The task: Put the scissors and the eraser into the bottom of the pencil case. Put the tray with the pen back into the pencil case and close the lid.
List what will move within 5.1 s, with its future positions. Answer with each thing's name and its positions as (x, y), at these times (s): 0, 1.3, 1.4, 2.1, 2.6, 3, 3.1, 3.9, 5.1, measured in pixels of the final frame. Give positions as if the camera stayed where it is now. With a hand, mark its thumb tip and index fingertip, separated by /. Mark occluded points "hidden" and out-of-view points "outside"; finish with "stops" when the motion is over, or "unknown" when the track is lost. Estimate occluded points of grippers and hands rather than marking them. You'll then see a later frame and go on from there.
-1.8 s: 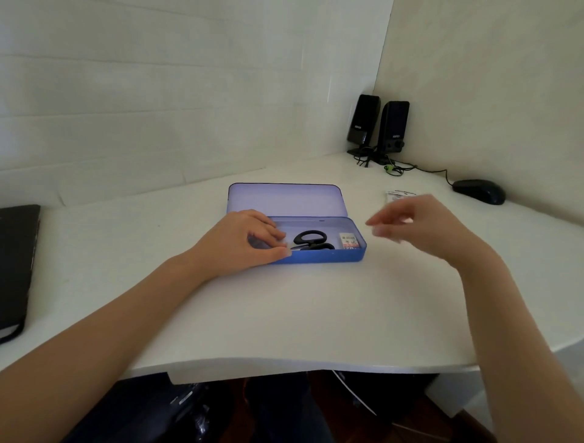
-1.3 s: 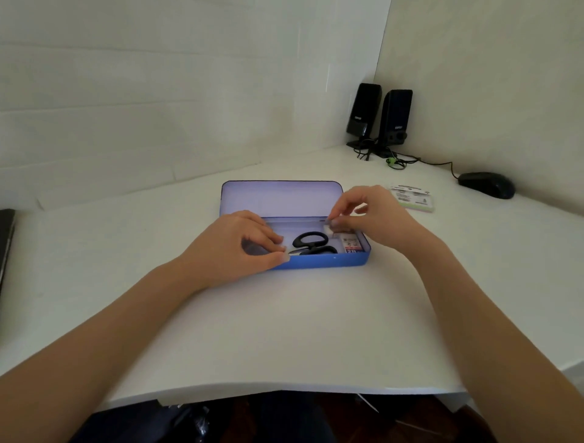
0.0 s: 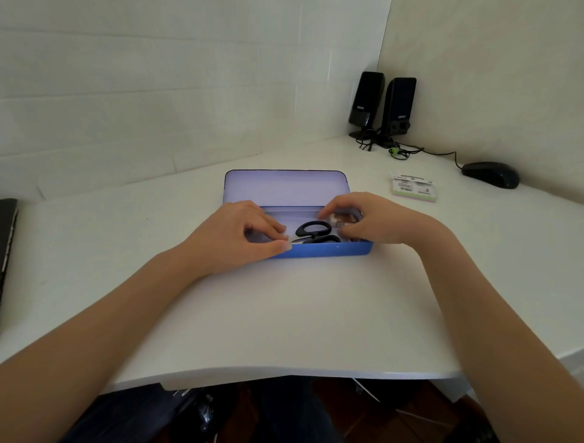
blue tin pencil case: (294, 224) (296, 221) (296, 221) (292, 220) (292, 220) (292, 220) (292, 220) (292, 220) (227, 233)
black-handled scissors: (310, 235) (313, 235) (315, 235) (314, 236) (313, 237) (311, 236) (313, 236) (321, 240) (263, 246)
flat white and green packet: (414, 187) (302, 146) (287, 164) (245, 228) (258, 230) (260, 230) (261, 230) (264, 235) (189, 249)
left hand: (289, 243)/(292, 237) (286, 235)/(301, 234) (286, 235)/(301, 233) (242, 206)/(240, 202) (274, 210)/(279, 214) (271, 213)/(277, 219) (271, 212)/(277, 219) (275, 213)/(277, 225) (162, 180)/(160, 188)
right hand: (339, 232)/(319, 219) (310, 148)/(304, 143) (293, 168)/(285, 162) (250, 226)/(248, 231) (284, 212)/(272, 213) (314, 239)/(298, 232) (314, 240)/(299, 233) (291, 215)/(304, 231) (308, 201)/(303, 187)

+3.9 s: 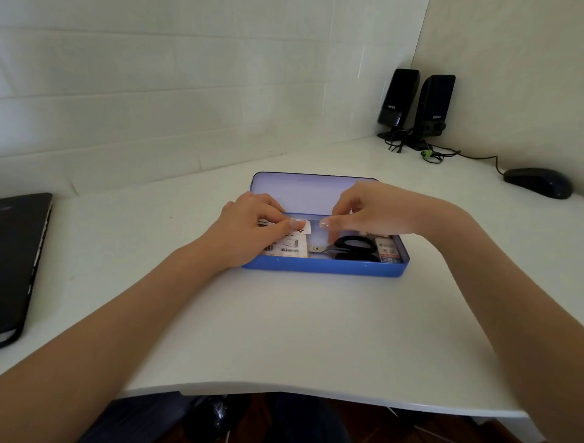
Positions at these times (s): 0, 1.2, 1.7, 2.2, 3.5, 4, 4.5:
blue tin pencil case: (322, 232) (249, 236) (253, 235) (253, 234) (287, 221) (288, 224) (297, 230)
black-handled scissors: (347, 248) (285, 250) (285, 250) (285, 250) hidden hidden hidden
flat white and green packet: (287, 240) (211, 250) (211, 250) (211, 250) hidden hidden hidden
blue tray with pens and pencils: hidden (332, 193) (333, 195) (339, 199) (286, 228) (285, 229) (298, 236)
clear pen with black cap: hidden hidden hidden hidden (284, 217) (283, 217) (299, 224)
clear pen with grey grip: hidden hidden hidden hidden (279, 227) (279, 228) (293, 234)
left hand: (299, 218)/(301, 230) (187, 179)/(184, 187) (187, 180)/(187, 187) (187, 178)/(194, 181) (231, 180)/(224, 173) (234, 183)/(216, 171) (230, 174)/(231, 172)
right hand: (316, 221)/(329, 238) (333, 206)/(329, 190) (330, 209)/(339, 171) (335, 215)/(364, 200) (306, 247)/(302, 203) (308, 246)/(297, 202) (328, 217)/(326, 220)

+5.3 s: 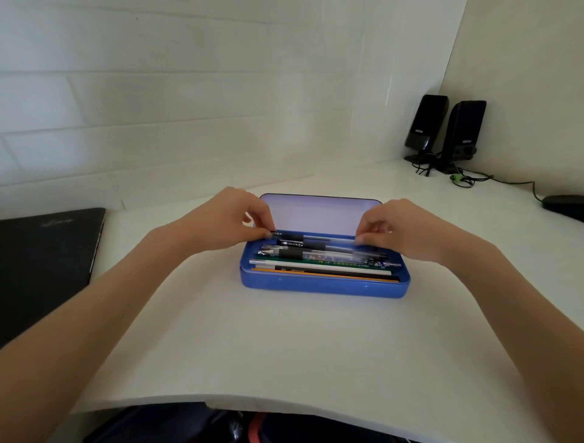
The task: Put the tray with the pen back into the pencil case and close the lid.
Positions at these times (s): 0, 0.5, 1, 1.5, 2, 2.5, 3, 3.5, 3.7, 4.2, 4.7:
clear pen with black cap: (327, 246) (324, 246) (316, 244) (312, 243) stops
clear pen with grey grip: (321, 255) (321, 255) (321, 255) (321, 255) (321, 255) (319, 252) (319, 252) (313, 256) (311, 255) (313, 252) (309, 250)
left hand: (269, 233)/(273, 233) (263, 230)/(267, 228) (262, 231)/(275, 228) (265, 230)/(278, 220) (267, 234)/(276, 226) (268, 233)/(276, 227) stops
right hand: (353, 239)/(357, 242) (365, 253)/(369, 253) (369, 255)/(365, 252) (357, 243)/(359, 246) (358, 248)/(364, 251) (356, 251)/(362, 252) (351, 252)/(369, 250) (345, 261)/(353, 255) (336, 265)/(341, 261) (343, 255)/(342, 254) (322, 250)/(324, 254)

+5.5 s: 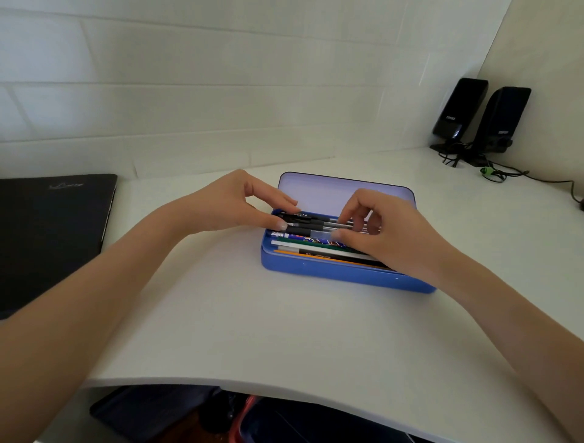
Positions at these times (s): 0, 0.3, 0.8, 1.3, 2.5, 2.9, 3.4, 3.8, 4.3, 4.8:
left hand: (285, 227)/(299, 211) (282, 219)/(293, 213) (282, 228)/(290, 220) (283, 219)/(287, 216) (290, 224)/(296, 207) (291, 236)/(303, 205) (291, 233)/(304, 205) (290, 235)/(307, 209) (288, 251)/(313, 216) (292, 237)/(309, 218)
right hand: (331, 232)/(341, 229) (370, 233)/(377, 235) (371, 240)/(373, 240) (384, 229)/(384, 227) (413, 267)/(434, 263) (411, 264)/(429, 254) (410, 261)/(432, 254) (401, 269)/(422, 258) (411, 274)/(418, 257) (412, 262)/(423, 255)

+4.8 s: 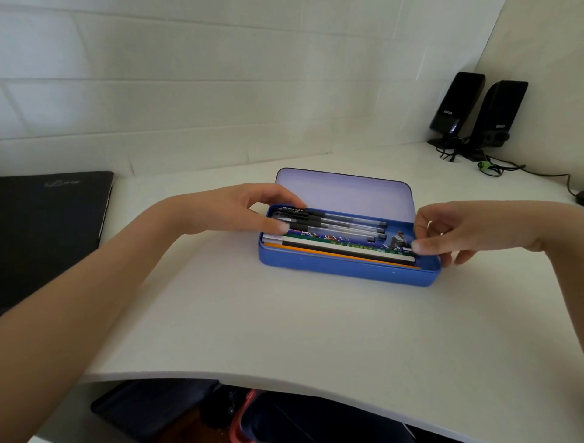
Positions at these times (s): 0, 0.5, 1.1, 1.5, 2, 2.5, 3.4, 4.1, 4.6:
blue tin pencil case: (348, 233) (348, 233) (348, 233) (348, 233) (348, 233) (346, 231) (349, 244) stops
left hand: (289, 232)/(306, 214) (281, 201)/(300, 208) (280, 211)/(299, 210) (280, 208)/(299, 209) (274, 200)/(292, 200) (273, 205)/(266, 205) (281, 178)/(291, 186) (294, 206)/(310, 209) (319, 265)/(320, 214)
right hand: (408, 255)/(420, 249) (396, 211)/(430, 225) (389, 227)/(416, 232) (376, 219)/(397, 227) (378, 208)/(396, 220) (395, 193)/(406, 182) (380, 174)/(379, 208) (366, 202)/(384, 221) (362, 267)/(357, 229)

